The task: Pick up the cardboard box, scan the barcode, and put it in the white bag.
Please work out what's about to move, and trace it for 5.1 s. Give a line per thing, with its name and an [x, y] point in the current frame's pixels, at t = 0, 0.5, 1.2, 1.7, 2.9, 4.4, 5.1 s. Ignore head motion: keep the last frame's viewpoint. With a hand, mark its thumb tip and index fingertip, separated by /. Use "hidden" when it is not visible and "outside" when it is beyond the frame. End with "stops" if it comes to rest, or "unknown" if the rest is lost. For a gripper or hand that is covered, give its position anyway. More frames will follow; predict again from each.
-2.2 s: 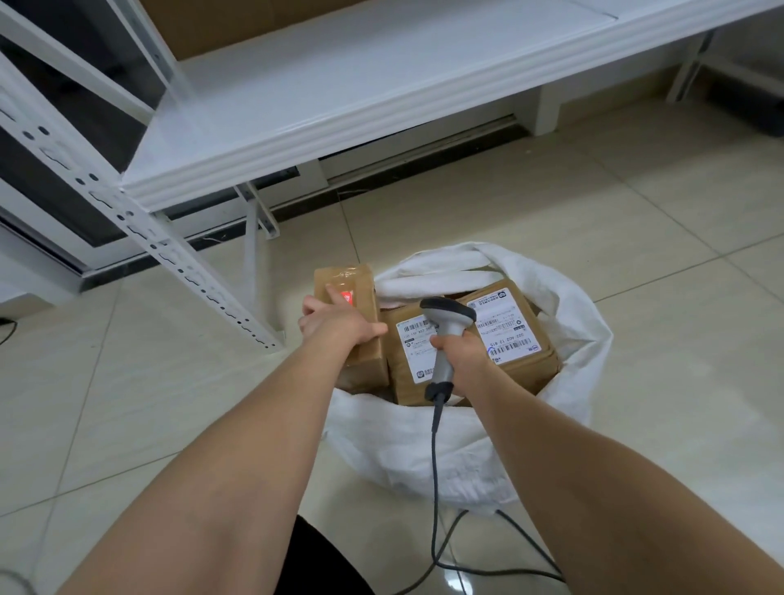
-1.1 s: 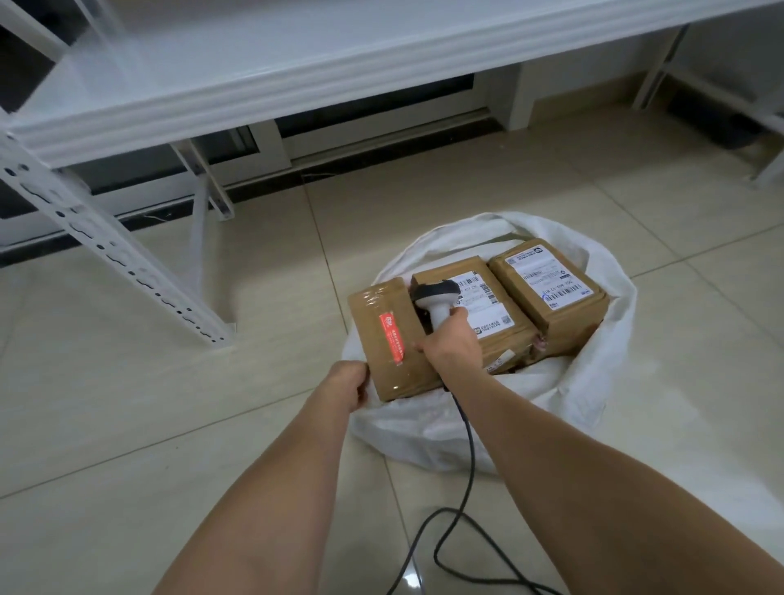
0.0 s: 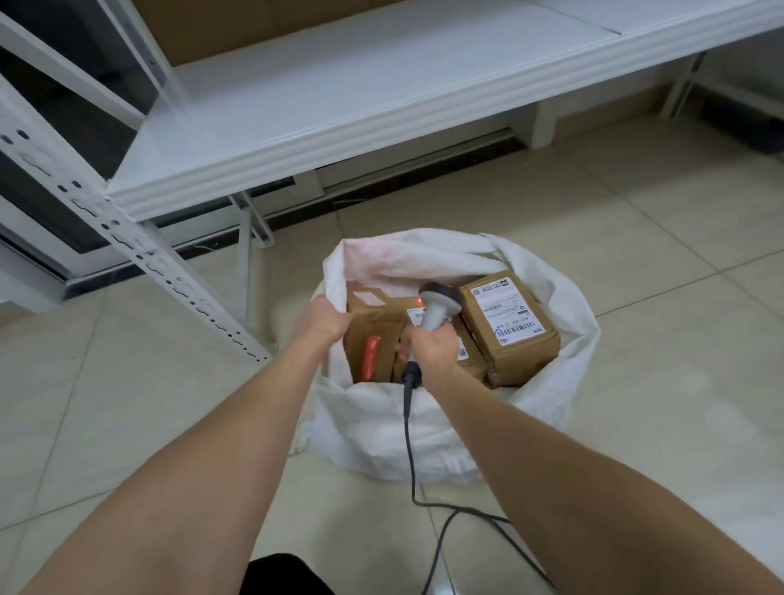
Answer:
gray corded barcode scanner: [431, 321] [461, 315] [519, 330] [552, 335] [529, 321] [557, 335] [506, 340]
white woven bag: [447, 356] [444, 357] [441, 377] [439, 377] [479, 389] [468, 375] [485, 379]
wide cardboard box with white label: [451, 346] [451, 346] [451, 346] [460, 362] [522, 376] stops
left hand: [345, 308]/[337, 307] [349, 283]/[350, 239] [484, 485]/[489, 481] [439, 353]/[408, 320] [457, 304]/[459, 287] [581, 352]/[565, 348] [523, 357]/[513, 359]
right hand: [407, 341]/[420, 335] [442, 331]/[461, 323] [505, 346]/[516, 340] [534, 346]/[554, 343] [529, 331]/[529, 337] [673, 349]/[663, 352] [590, 468]/[594, 462]

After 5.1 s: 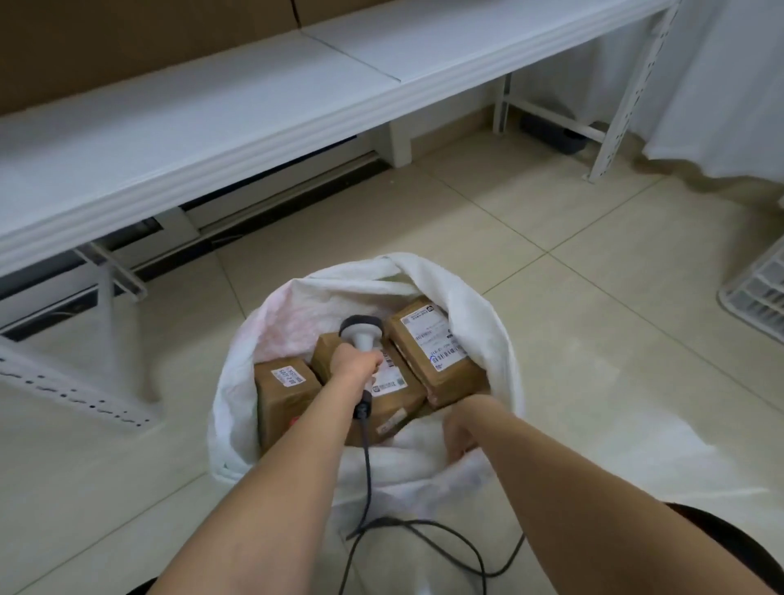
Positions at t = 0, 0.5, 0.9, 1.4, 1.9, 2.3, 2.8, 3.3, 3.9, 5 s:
gray corded barcode scanner: [361, 348] [406, 354] [410, 339] [410, 342] [444, 284] outside hidden hidden hidden outside
wide cardboard box with white label: [377, 383] [355, 385] [368, 383] [368, 383] [368, 383] [368, 383] hidden hidden hidden hidden
left hand: [377, 360]/[371, 364] [374, 400]/[377, 406] [349, 407]/[354, 419] [301, 335]/[292, 326] [333, 295]/[342, 296] outside unknown
right hand: [448, 442]/[456, 436] [388, 357]/[392, 368] [398, 338]/[408, 347] [398, 346]/[406, 350] [413, 274]/[418, 296] outside unknown

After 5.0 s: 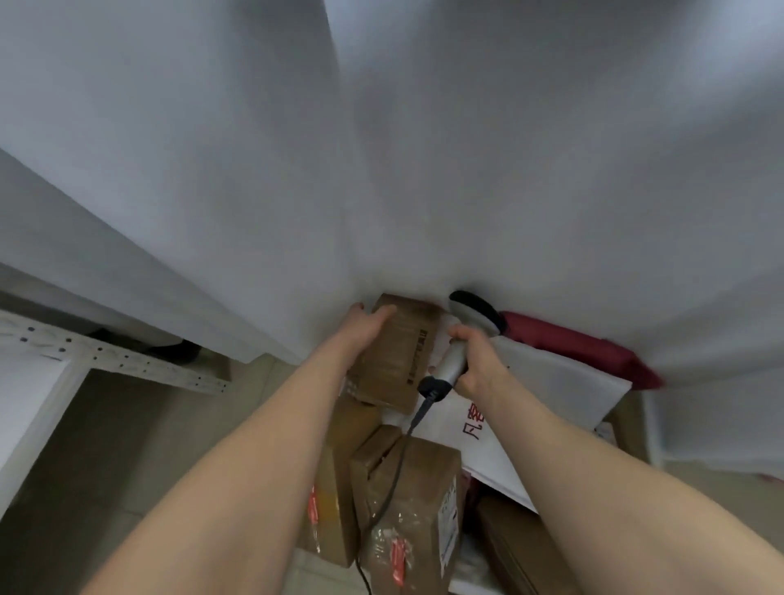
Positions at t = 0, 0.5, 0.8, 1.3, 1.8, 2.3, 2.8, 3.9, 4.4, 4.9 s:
gray corded barcode scanner: [459, 341] [486, 366] [521, 409] outside hidden hidden hidden hidden hidden hidden
narrow cardboard box with shipping label: [396, 351] [415, 349] [430, 364] [498, 570] hidden hidden hidden hidden hidden hidden
left hand: [395, 305]/[361, 302] [386, 305]/[388, 329] [383, 351]/[393, 382] unknown
right hand: [440, 336]/[441, 340] [468, 345]/[460, 350] [478, 396]/[485, 389] outside unknown

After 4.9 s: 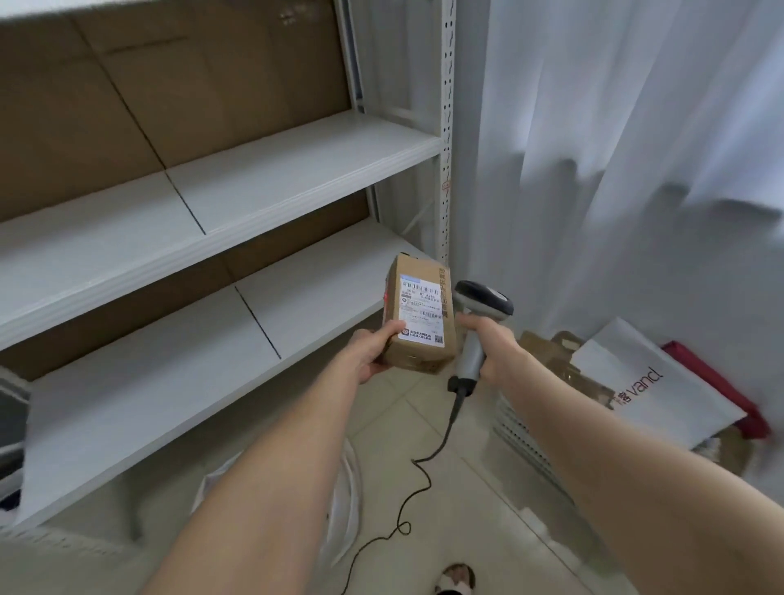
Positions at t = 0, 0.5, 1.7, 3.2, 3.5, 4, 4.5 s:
gray corded barcode scanner: [475, 329] [327, 419] [265, 481] [273, 473] [285, 466] [422, 454] [652, 440]
narrow cardboard box with shipping label: [419, 312] [264, 415] [239, 481] [247, 472] [247, 472] hidden hidden
left hand: [407, 326]/[401, 336] [257, 425]/[250, 437] [220, 470]/[223, 486] [235, 461]/[240, 453] [243, 437]/[252, 427] [376, 394]/[384, 382] [570, 385]/[569, 371]
right hand: [451, 322]/[458, 325] [300, 418]/[313, 415] [247, 473]/[263, 478] [259, 473]/[265, 474] [270, 461]/[276, 461] [407, 435]/[410, 444] [630, 416]/[628, 423]

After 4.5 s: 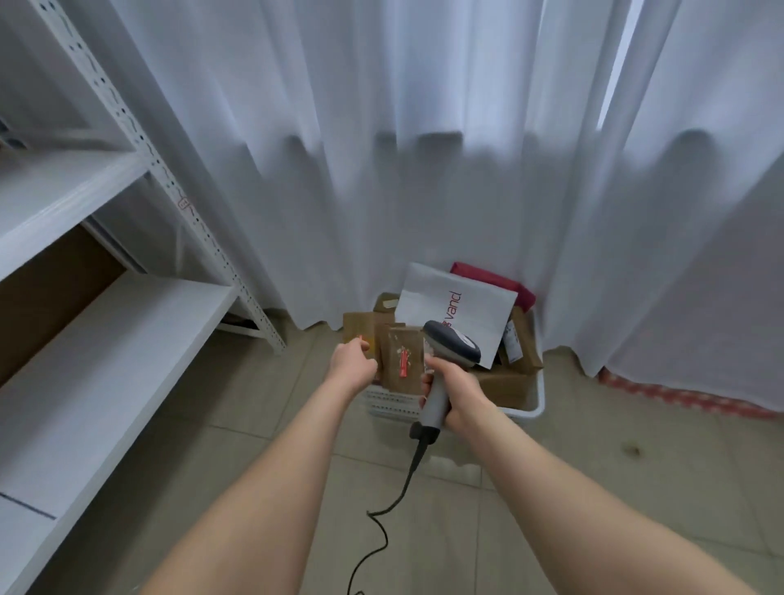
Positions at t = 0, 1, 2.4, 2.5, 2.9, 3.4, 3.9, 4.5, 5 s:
gray corded barcode scanner: [442, 373] [437, 324] [463, 210] [459, 205] [436, 171] [433, 153] [443, 134] [440, 162] [445, 142]
cardboard box marked 4432: [404, 358] [413, 351] [413, 223] [409, 206] [383, 178] [373, 138] [376, 120] [385, 122] [387, 107]
left hand: [367, 359]/[365, 344] [408, 320]/[396, 323] [395, 184]/[365, 199] [379, 171]/[375, 190] [358, 139]/[346, 172] [361, 145]/[343, 170] [338, 101]/[335, 159] [358, 119]/[301, 144] [352, 91]/[338, 134]
right hand: [419, 361]/[420, 369] [424, 316]/[427, 326] [447, 203]/[450, 212] [442, 198]/[443, 211] [419, 173]/[423, 175] [416, 132]/[420, 155] [425, 140]/[434, 131] [430, 127]/[427, 161] [417, 133]/[424, 141]

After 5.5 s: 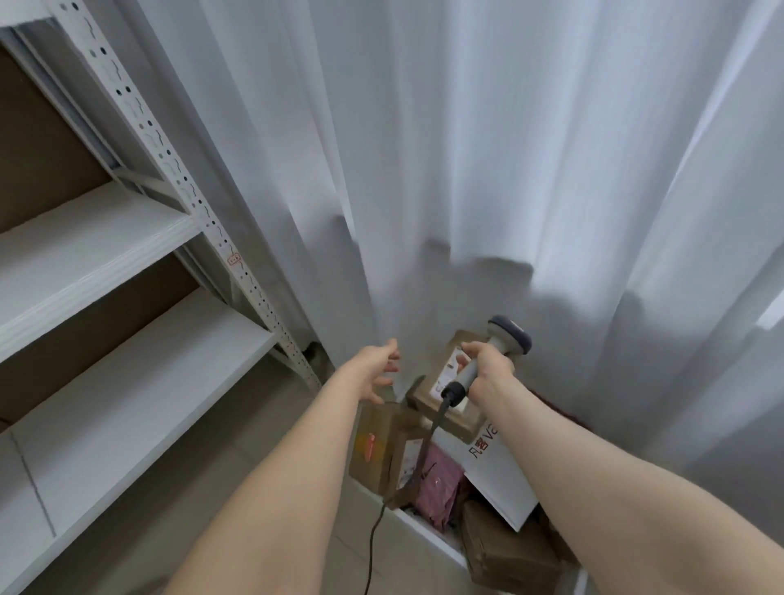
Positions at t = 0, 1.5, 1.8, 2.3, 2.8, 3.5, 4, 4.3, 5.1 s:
gray corded barcode scanner: [490, 353] [505, 412] [512, 376] [544, 362] [530, 356] [484, 372] [473, 381] [461, 386] [293, 588]
cardboard box marked 4432: [453, 386] [461, 396] [458, 362] [466, 359] [443, 358] [420, 367] [409, 374] [402, 376] outside
left hand: [395, 342]/[399, 360] [448, 393]/[441, 396] [441, 365]/[425, 365] [441, 363]/[429, 367] [428, 369]/[401, 357] [401, 376]/[383, 364] [396, 378]/[376, 369] [387, 379]/[372, 374] outside
right hand: [458, 351]/[468, 348] [485, 412]/[490, 411] [488, 372]/[489, 372] [513, 365]/[510, 352] [503, 369]/[509, 354] [460, 380]/[458, 380] [447, 389]/[445, 388] [432, 389]/[432, 389] outside/[281, 577]

